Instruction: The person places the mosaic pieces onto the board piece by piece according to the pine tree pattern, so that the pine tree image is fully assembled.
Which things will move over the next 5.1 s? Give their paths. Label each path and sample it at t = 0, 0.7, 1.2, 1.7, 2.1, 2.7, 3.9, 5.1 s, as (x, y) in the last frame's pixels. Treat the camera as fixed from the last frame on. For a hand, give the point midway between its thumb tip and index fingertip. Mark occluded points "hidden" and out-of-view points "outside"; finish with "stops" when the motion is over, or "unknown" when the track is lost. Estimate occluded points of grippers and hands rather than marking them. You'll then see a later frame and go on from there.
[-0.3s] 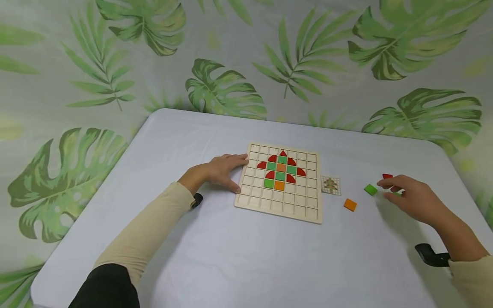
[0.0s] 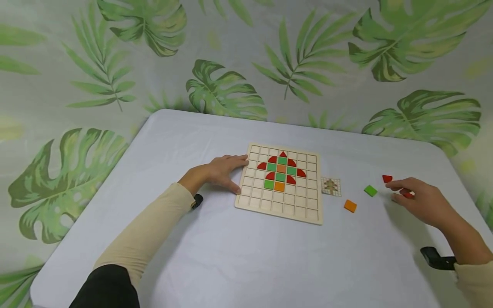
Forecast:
green square tile: (371, 191) (371, 191) (369, 191) (370, 191) (370, 192) (348, 183) (291, 190) (290, 189)
right hand: (389, 192) (373, 193) (370, 193) (371, 193) (371, 192) (349, 186) (292, 190) (292, 189)

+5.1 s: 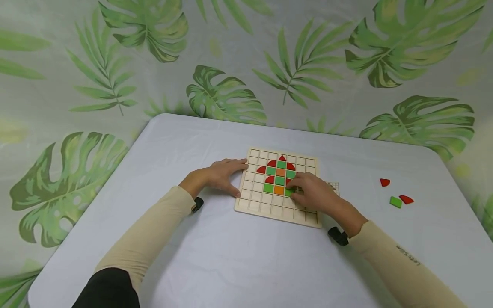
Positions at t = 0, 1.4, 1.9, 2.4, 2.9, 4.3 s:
red quarter-circle tile: (384, 182) (384, 182) (388, 184) (382, 184) (379, 183) (332, 176)
right hand: (291, 192) (384, 183) (387, 185) (386, 184) (383, 183) (336, 177)

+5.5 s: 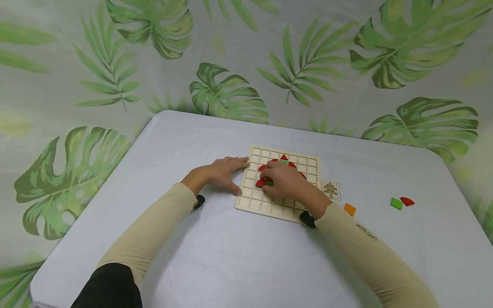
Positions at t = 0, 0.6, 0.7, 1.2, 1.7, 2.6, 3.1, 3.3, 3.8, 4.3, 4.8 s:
right hand: (265, 184) (264, 186) (264, 186) (264, 184) (266, 182) (363, 181) (402, 194) (401, 194) (409, 201) (409, 201) (413, 202)

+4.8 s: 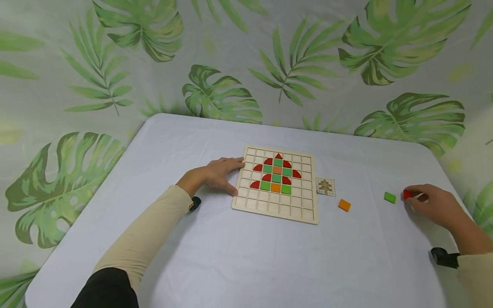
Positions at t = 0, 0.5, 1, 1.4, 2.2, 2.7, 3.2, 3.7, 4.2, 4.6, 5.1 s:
red quarter-circle tile: (407, 194) (386, 188) (353, 188) (333, 187) (298, 191) stops
right hand: (405, 196) (385, 191) (354, 190) (333, 188) (299, 192) (300, 191) (295, 187) (302, 184) (348, 181) (386, 189) (396, 193)

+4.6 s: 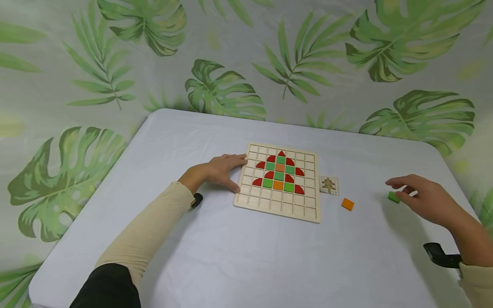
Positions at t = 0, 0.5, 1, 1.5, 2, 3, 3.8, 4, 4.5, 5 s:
green square tile: (394, 197) (394, 197) (394, 197) (394, 196) (393, 196) (392, 197) (389, 195) (387, 194) (376, 191) (352, 186)
right hand: (391, 188) (402, 193) (399, 195) (398, 196) (394, 197) (394, 197) (392, 195) (390, 194) (378, 192) (354, 188)

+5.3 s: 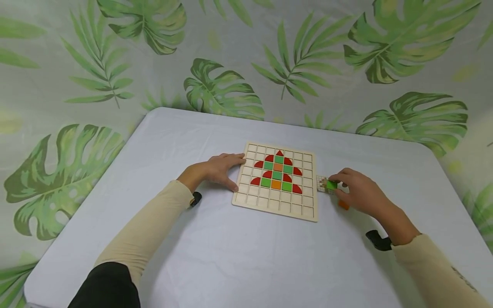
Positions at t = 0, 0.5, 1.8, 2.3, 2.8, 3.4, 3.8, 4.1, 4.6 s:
green square tile: (331, 185) (306, 187) (277, 195) stops
right hand: (334, 186) (308, 189) (278, 196) (277, 194) (277, 194) (293, 206) (300, 213) (300, 213) (311, 205)

